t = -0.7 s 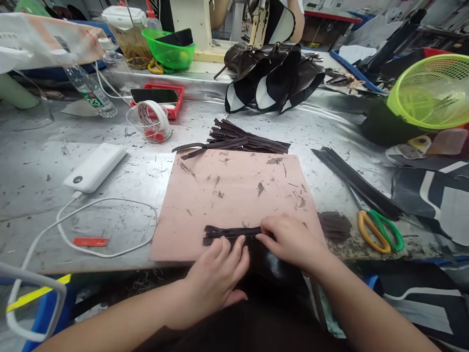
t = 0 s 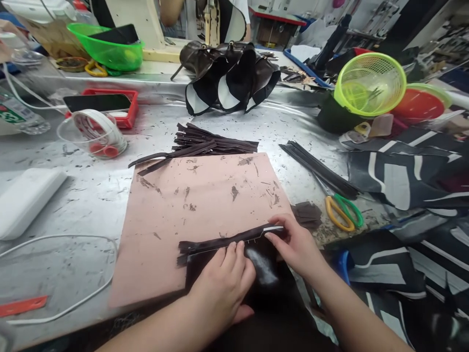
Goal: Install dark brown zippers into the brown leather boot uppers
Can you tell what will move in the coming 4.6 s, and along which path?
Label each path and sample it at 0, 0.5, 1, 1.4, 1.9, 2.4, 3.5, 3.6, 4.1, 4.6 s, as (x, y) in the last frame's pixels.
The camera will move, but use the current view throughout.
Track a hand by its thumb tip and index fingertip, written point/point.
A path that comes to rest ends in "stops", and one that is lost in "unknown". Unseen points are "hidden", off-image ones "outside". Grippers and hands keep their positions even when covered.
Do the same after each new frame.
dark brown zipper: (231, 241) (226, 242) (229, 241) (230, 240) (224, 238) (222, 239) (204, 250) (202, 252) (203, 287) hidden
brown leather boot upper: (260, 281) (260, 280) (256, 292) (250, 283) (245, 294) (243, 296) (247, 272) (251, 271) (267, 300) (282, 335)
scissors with yellow and green handles: (339, 207) (339, 207) (339, 207) (329, 197) (300, 285) (292, 285) (337, 214) (343, 217) stops
left hand: (252, 310)/(247, 260) (280, 302)/(261, 253) (277, 258)/(278, 231) (270, 252)/(270, 234) (267, 256)/(269, 235) (262, 257)/(268, 239) (258, 234)/(256, 233) (262, 232)/(259, 234) (271, 248)/(276, 251) (285, 279)/(283, 280)
right hand: (269, 232)/(267, 224) (269, 230)/(267, 223) (287, 253)/(284, 252) (347, 215)/(344, 192) (289, 288)/(278, 270) (277, 272)/(268, 268) (338, 210)/(339, 203) (324, 210)/(318, 206) (287, 244)/(278, 246) (297, 271)/(286, 273)

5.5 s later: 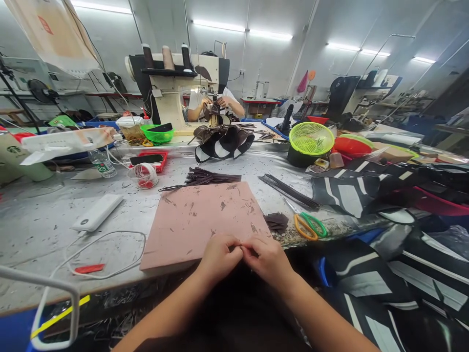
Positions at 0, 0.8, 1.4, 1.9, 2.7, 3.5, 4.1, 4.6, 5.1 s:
brown leather boot upper: (238, 286) (238, 284) (239, 284) (238, 281) (236, 281) (235, 221) (213, 207) (218, 211) (218, 212)
left hand: (237, 248)/(240, 257) (237, 248)/(241, 257) (236, 249)/(241, 256) (237, 249)/(243, 255) (234, 249)/(241, 255) (178, 232)/(177, 227) (191, 243)/(192, 243) (204, 255)/(218, 243) (191, 224)/(192, 225)
right hand: (246, 246)/(244, 253) (246, 246)/(243, 251) (245, 248)/(245, 249) (270, 243)/(266, 242) (297, 254)/(302, 264) (254, 210)/(263, 220) (237, 222)/(243, 232) (239, 227)/(243, 228) (199, 232)/(202, 233)

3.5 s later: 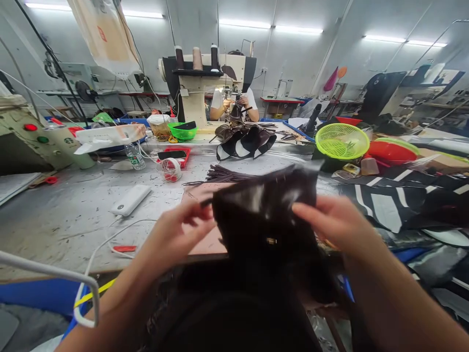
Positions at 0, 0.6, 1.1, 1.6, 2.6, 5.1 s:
brown leather boot upper: (267, 217) (236, 203) (239, 207) (240, 208) (244, 227) (243, 223)
left hand: (212, 221)/(209, 217) (214, 235)/(215, 235) (226, 248)/(239, 238) (213, 217)/(214, 218) (215, 256)/(219, 247) (240, 265)/(244, 236)
right hand: (288, 207)/(296, 219) (260, 220)/(267, 230) (260, 225)/(264, 226) (222, 226)/(224, 227) (217, 228)/(220, 234) (243, 222)/(248, 219)

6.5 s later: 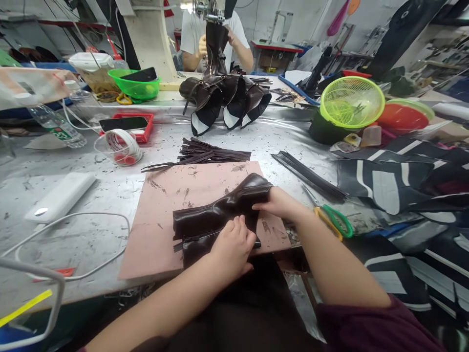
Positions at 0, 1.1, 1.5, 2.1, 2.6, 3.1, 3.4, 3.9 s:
dark brown zipper: (211, 236) (217, 231) (219, 236) (205, 246) (201, 248) (203, 246) (203, 246) (206, 243)
thin pale stick tool: hidden hidden (268, 188) (235, 237) (227, 239) (227, 238) (226, 238) (231, 235)
left hand: (252, 266)/(248, 231) (183, 231)/(169, 231) (193, 234)/(193, 223) (194, 243)/(198, 230) stops
right hand: (255, 207)/(248, 198) (247, 215)/(245, 205) (272, 197)/(275, 192) (214, 236)/(216, 244) (211, 239)/(217, 247) (213, 237)/(220, 246) (213, 237)/(220, 247) (218, 230)/(225, 243)

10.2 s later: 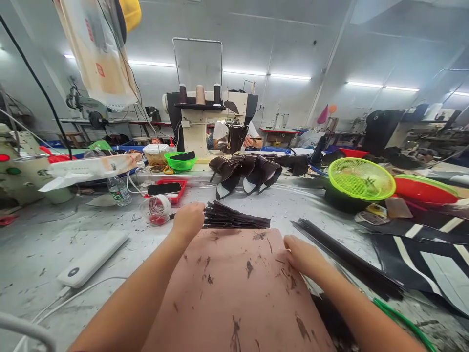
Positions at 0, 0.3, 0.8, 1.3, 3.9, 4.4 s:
dark brown zipper: (208, 221) (257, 304) (248, 336) (260, 342) (252, 351) (252, 351)
left hand: (197, 213)/(202, 211) (221, 305)/(234, 296) (225, 340)/(221, 350) (221, 330)/(222, 334) outside outside
right hand: (291, 252)/(284, 251) (301, 262)/(289, 259) outside/(241, 339) outside/(252, 335) outside outside

